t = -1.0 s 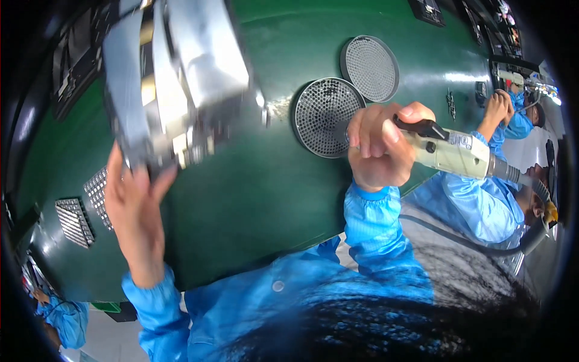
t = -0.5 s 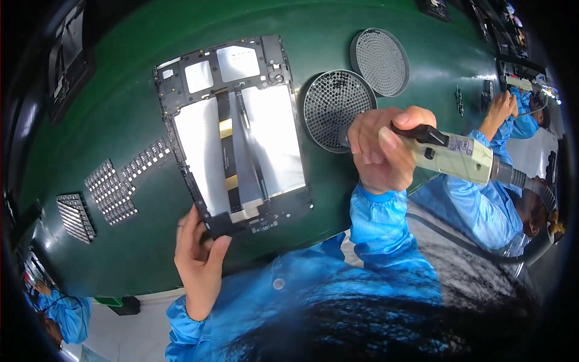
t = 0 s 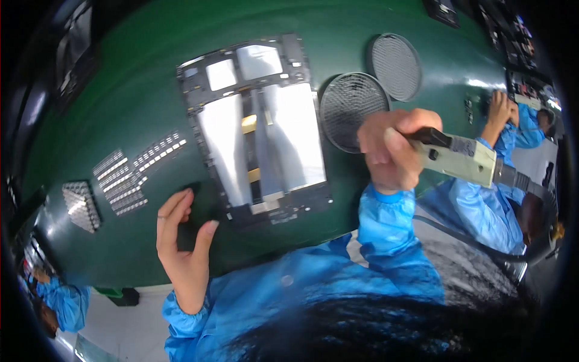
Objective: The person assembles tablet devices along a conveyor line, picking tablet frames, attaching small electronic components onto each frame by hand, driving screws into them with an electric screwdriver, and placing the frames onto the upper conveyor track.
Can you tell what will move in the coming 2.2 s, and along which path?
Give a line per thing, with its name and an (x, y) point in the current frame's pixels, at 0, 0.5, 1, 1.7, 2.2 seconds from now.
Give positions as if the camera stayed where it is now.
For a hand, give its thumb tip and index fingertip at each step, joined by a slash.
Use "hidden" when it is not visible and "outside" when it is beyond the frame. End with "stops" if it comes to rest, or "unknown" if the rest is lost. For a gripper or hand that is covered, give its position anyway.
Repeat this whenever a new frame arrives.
beige electric screwdriver: (446, 156) (466, 173) (452, 210) (416, 252) (382, 280)
thin black strip component: hidden (171, 161) (179, 169) (174, 181) (171, 190)
left hand: (210, 223)/(193, 198) (150, 178)/(133, 163) (164, 179)/(155, 171) (202, 202)/(198, 189) (234, 195)/(231, 183)
right hand: (392, 136)/(409, 122) (440, 160)/(450, 126) (420, 194)/(431, 164) (381, 237)/(390, 202) (338, 261)/(342, 227)

